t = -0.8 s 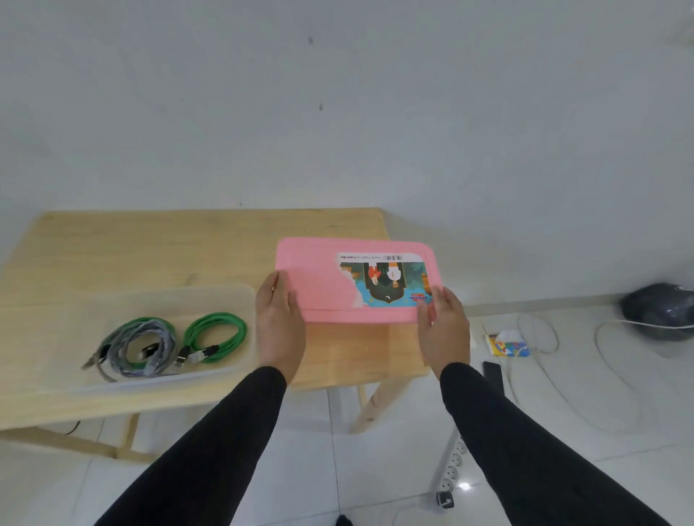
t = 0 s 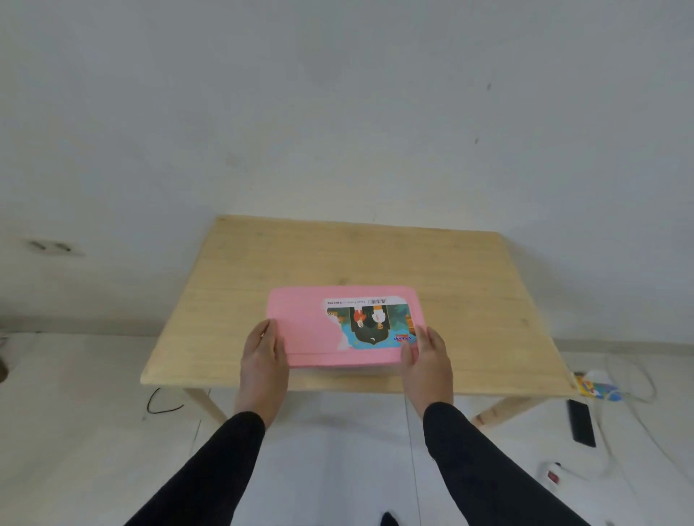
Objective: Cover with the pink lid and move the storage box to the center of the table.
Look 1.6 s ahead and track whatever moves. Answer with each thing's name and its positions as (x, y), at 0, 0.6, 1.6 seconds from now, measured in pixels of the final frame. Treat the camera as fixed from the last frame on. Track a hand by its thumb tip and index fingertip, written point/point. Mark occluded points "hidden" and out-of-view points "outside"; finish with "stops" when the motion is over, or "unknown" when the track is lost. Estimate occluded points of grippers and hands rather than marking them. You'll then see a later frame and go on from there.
pink lid with cartoon sticker: (345, 325) (346, 325) (350, 283)
clear plastic storage box with cables: (345, 345) (346, 342) (350, 302)
left hand: (279, 337)/(271, 320) (276, 329)/(273, 315) (285, 288)/(283, 270)
right hand: (409, 343)/(419, 324) (410, 342)/(417, 330) (408, 294)/(414, 272)

